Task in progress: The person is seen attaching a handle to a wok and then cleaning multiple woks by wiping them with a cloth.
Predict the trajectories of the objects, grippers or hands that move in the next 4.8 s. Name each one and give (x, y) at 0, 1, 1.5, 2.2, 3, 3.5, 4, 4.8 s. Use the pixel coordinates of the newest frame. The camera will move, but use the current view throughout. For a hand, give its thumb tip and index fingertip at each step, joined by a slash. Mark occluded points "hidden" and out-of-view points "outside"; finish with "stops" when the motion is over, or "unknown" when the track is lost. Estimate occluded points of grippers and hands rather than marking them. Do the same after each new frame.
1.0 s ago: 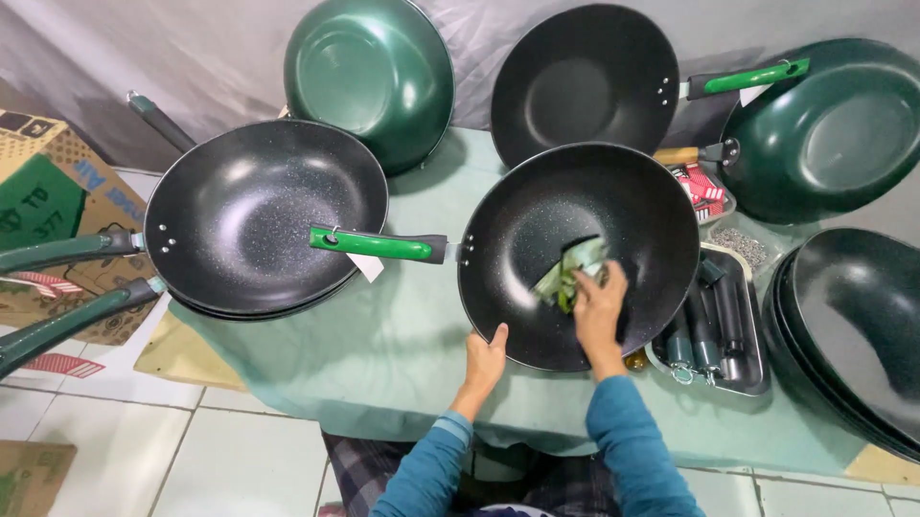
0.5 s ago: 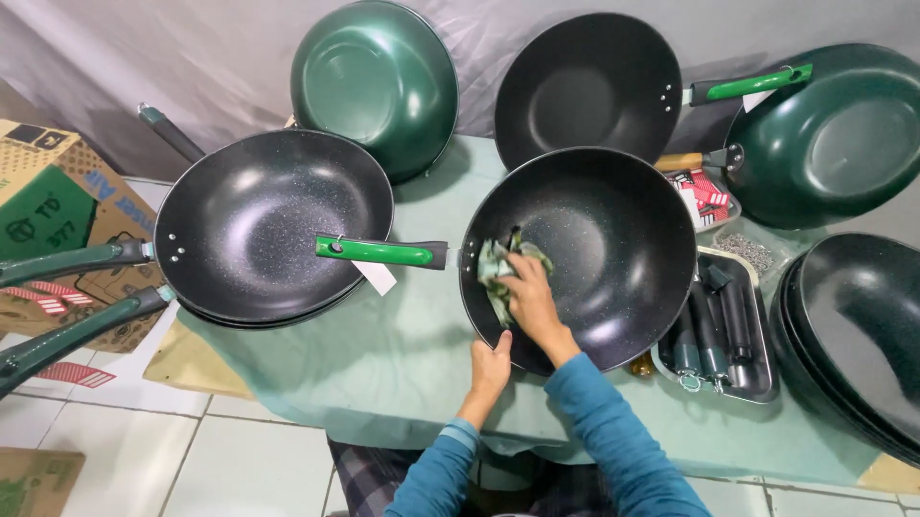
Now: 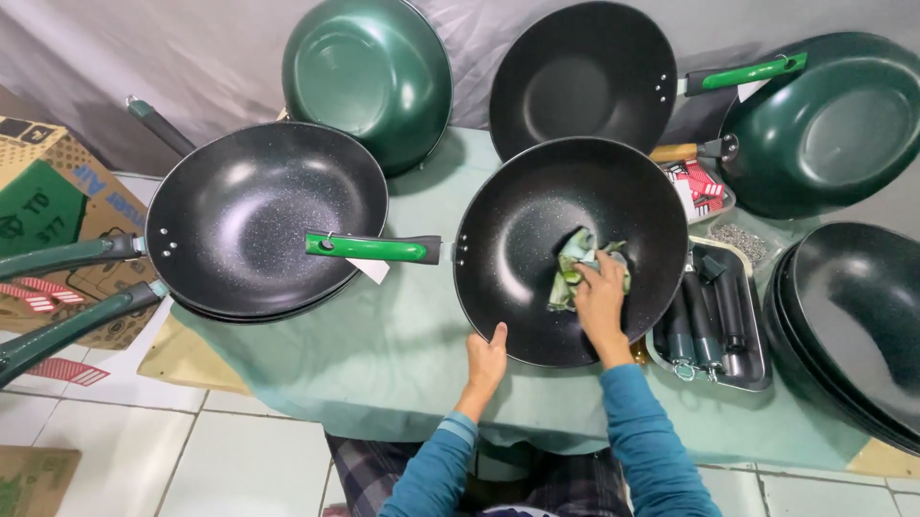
black wok with bright green handle: (571, 251) (566, 251) (574, 255) (576, 250) (567, 242) (571, 242) (556, 237) (559, 240)
green patterned cloth: (586, 267) (544, 297) (594, 288) (593, 290) (570, 283) (595, 278) (559, 284) (564, 285)
left hand: (500, 328)/(505, 343) (499, 326)/(505, 341) (502, 326)/(499, 322) (484, 274)/(479, 271) (473, 288)/(473, 291) (483, 299)/(485, 301) (486, 298)/(480, 306) (463, 271)/(439, 304)
right hand: (586, 282)/(576, 269) (536, 324)/(532, 311) (570, 311)/(570, 296) (572, 311)/(572, 298) (548, 304)/(550, 286) (569, 293)/(572, 275) (524, 306)/(537, 284) (530, 304)/(541, 282)

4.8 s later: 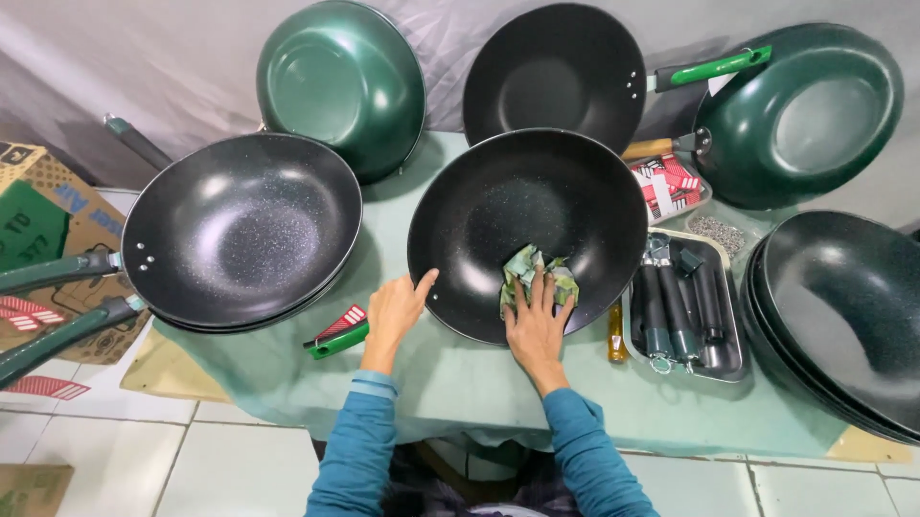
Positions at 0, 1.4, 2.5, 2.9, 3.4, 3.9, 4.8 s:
black wok with bright green handle: (528, 237) (547, 225) (549, 230) stops
green patterned cloth: (538, 281) (541, 249) (526, 251) (540, 210) (625, 219) (630, 194) (519, 184)
left hand: (434, 272)/(413, 305) (453, 264)/(441, 287) (452, 268)/(441, 291) stops
right hand: (505, 302)/(515, 279) (522, 267)/(530, 244) (505, 280)/(506, 257) (512, 240)/(518, 210) (606, 243)/(602, 228) (608, 213)/(607, 204) (509, 206)/(505, 180)

